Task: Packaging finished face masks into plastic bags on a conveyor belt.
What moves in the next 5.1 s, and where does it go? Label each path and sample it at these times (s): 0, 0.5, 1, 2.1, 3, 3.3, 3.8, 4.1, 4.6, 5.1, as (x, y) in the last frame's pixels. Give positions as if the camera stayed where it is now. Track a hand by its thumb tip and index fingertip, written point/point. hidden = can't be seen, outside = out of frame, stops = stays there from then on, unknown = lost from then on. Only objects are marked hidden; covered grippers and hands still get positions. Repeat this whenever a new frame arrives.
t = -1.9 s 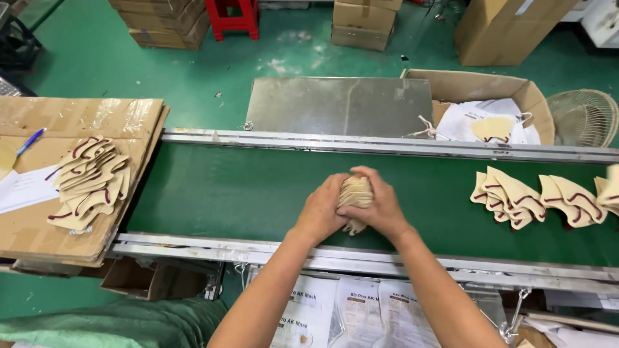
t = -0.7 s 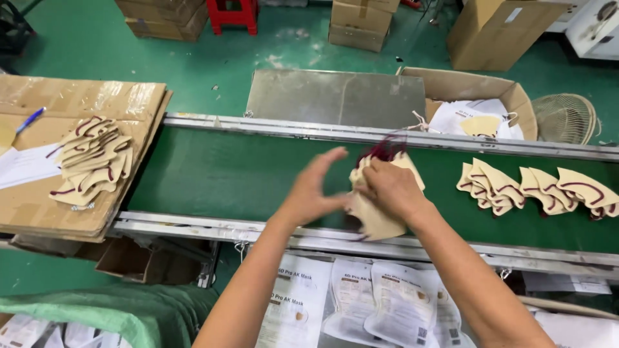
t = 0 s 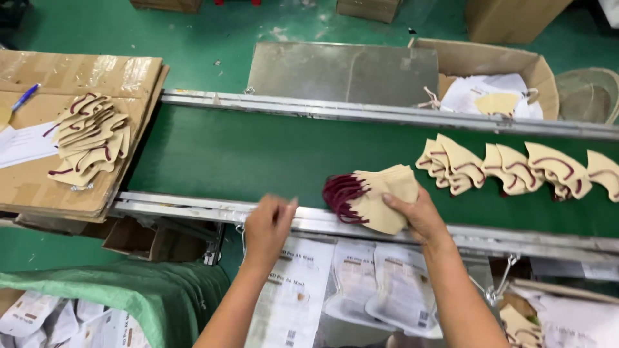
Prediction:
stack of beige face masks: (377, 198) (360, 261) (378, 256) (355, 259) (366, 293) hidden hidden hidden hidden hidden
white printed mask bag: (287, 309) (328, 289) (349, 288) (303, 288) (351, 347) (365, 329) (354, 330) (346, 342) (370, 279) (405, 292)
left hand: (304, 210)/(293, 211) (312, 289)/(313, 281) (341, 313)/(337, 298) (352, 309)/(356, 305) (362, 328)/(347, 298) (377, 327)/(363, 292) (347, 304)/(344, 298) (344, 305)/(339, 305) (357, 265)/(348, 257) (379, 301)/(346, 265)
right hand: (381, 199)/(385, 177) (364, 262)/(367, 234) (372, 272)/(376, 246) (364, 289)/(353, 250) (384, 330)/(376, 319) (379, 326)/(368, 312) (364, 315)/(358, 292) (352, 327)/(354, 316) (459, 293)/(463, 291) (440, 287)/(441, 274)

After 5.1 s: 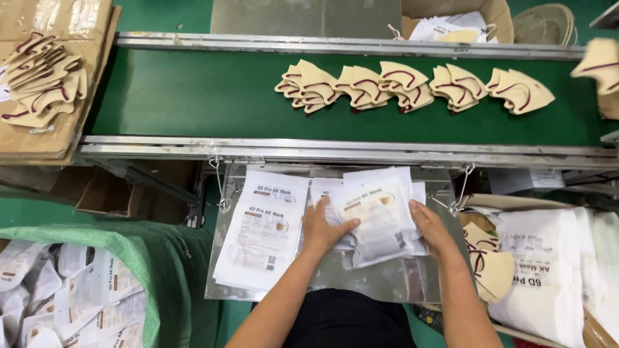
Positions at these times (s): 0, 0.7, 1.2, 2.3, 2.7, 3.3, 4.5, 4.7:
white printed mask bag: (379, 215) (361, 220) (326, 237) (365, 196) (362, 201) stops
stack of beige face masks: (308, 87) (308, 87) (308, 87) (308, 87) (308, 87) (269, 78) (353, 85) (351, 86)
left hand: (355, 221)/(323, 196) (347, 195)/(345, 194) (333, 210)/(330, 206) (340, 204)/(318, 169) (254, 68)/(223, 60) (264, 90)/(245, 85) (347, 126)/(342, 87) (343, 129)/(338, 80)
right hand: (409, 205)/(412, 200) (380, 208)/(390, 184) (338, 223)/(343, 217) (440, 198)/(464, 184) (417, 113)/(441, 87) (346, 84)/(348, 72) (347, 113)/(352, 66) (346, 110)/(353, 61)

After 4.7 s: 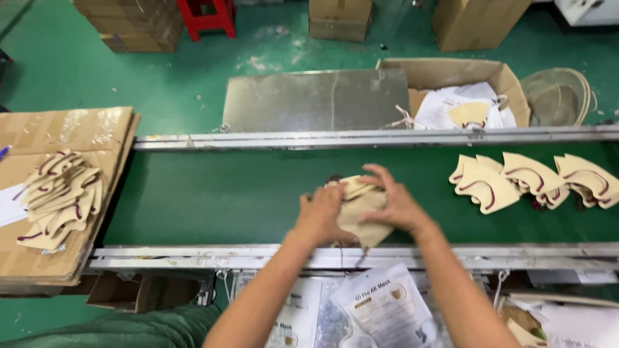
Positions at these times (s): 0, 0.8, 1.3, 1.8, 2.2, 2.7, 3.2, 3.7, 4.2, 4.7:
stack of beige face masks: (362, 208) (310, 207) (271, 224) (280, 220) (291, 214) (305, 205) (267, 237) (278, 212) (266, 218) (281, 235)
left hand: (356, 233)/(348, 183) (315, 234)/(307, 182) (288, 233)/(275, 195) (295, 234)/(279, 191) (302, 228)/(291, 185) (271, 209)/(243, 177) (275, 224)/(254, 178) (299, 227)/(279, 179) (283, 236)/(265, 184) (266, 255)/(246, 231)
right hand: (358, 219)/(363, 166) (309, 221)/(318, 177) (285, 238)/(285, 178) (287, 226)/(292, 191) (292, 222)/(302, 177) (326, 164)/(308, 169) (271, 211)/(279, 192) (285, 225)/(293, 176) (288, 239)/(285, 195) (304, 230)/(303, 209)

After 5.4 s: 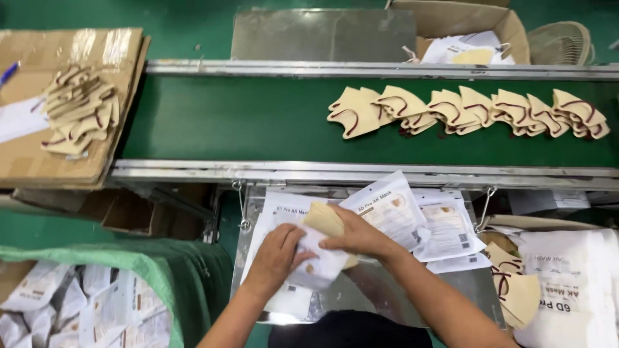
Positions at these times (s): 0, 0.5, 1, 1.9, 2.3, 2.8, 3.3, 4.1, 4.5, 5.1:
stack of beige face masks: (327, 222) (349, 206) (327, 191) (353, 223) hidden hidden hidden hidden hidden hidden
white printed mask bag: (317, 259) (297, 240) (274, 229) (335, 265) (343, 251) (334, 242) (354, 267) (398, 225) (319, 223) hidden
pile of filled white mask bags: (445, 230) (445, 230) (445, 230) (445, 230) (445, 230) (445, 230) (445, 230) (443, 233) (376, 198) hidden
left hand: (310, 249)/(304, 234) (307, 237)/(305, 226) (337, 241)/(334, 234) (341, 243)/(332, 216) (349, 230)/(346, 220) (332, 226)/(327, 224) (343, 233)/(340, 234) (395, 223)/(354, 209) (313, 230)/(271, 209) (185, 149)/(173, 135)
right hand: (320, 244)/(315, 208) (356, 219)/(348, 188) (331, 211)/(324, 185) (367, 239)/(356, 229) (365, 241)/(352, 235) (348, 233)/(346, 214) (379, 275)/(377, 273) (455, 238)/(461, 226) (375, 194)/(371, 157) (270, 185)/(269, 170)

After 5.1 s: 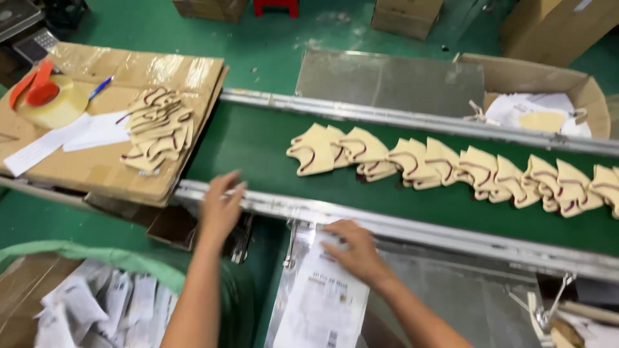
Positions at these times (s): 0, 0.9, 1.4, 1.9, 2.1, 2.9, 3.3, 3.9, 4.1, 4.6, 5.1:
stack of beige face masks: (317, 149) (295, 163) (303, 160) (322, 163) (349, 159) (419, 169) (424, 174) (425, 174) (410, 178) (398, 179) (393, 192)
left hand: (241, 188)/(233, 173) (280, 156)/(276, 161) (293, 163)/(284, 152) (311, 152)/(296, 156) (336, 161)/(325, 161) (400, 180)/(390, 159) (414, 173)/(402, 165) (406, 201)/(399, 141) (396, 212)/(385, 156) (384, 202)/(389, 157) (387, 204)/(375, 162)
right hand: (321, 242)/(321, 225) (316, 161)/(315, 159) (391, 155)/(394, 144) (368, 148)/(368, 144) (345, 195)/(350, 169) (418, 208)/(423, 176) (430, 197)/(432, 181) (408, 197)/(419, 151) (391, 201)/(404, 149) (384, 199)/(407, 147) (387, 187)/(392, 168)

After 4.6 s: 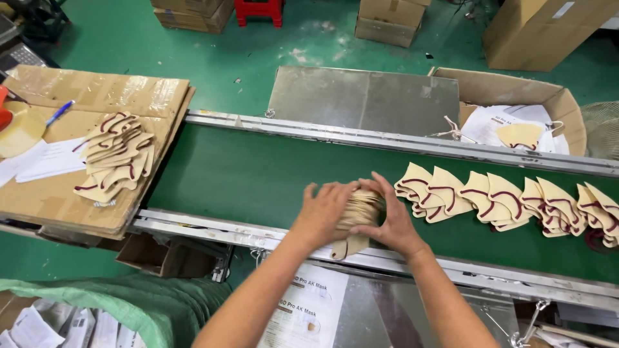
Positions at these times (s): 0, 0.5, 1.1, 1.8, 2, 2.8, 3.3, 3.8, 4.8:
stack of beige face masks: (358, 215) (354, 227) (379, 315) outside (392, 342) (398, 323) outside (403, 316) hidden
white printed mask bag: (305, 319) (305, 319) (305, 319) (305, 319) (305, 319) outside outside (367, 330) outside
left hand: (353, 231)/(355, 184) (354, 234)/(341, 190) (311, 257)/(303, 245) outside/(386, 327) (340, 331)/(343, 307) outside outside/(390, 344) outside/(397, 347) outside/(405, 347)
right hand: (349, 230)/(371, 175) (352, 218)/(358, 196) (412, 280)/(402, 278) outside/(390, 335) outside/(401, 321) outside/(384, 313) outside/(436, 338) outside/(393, 304) outside

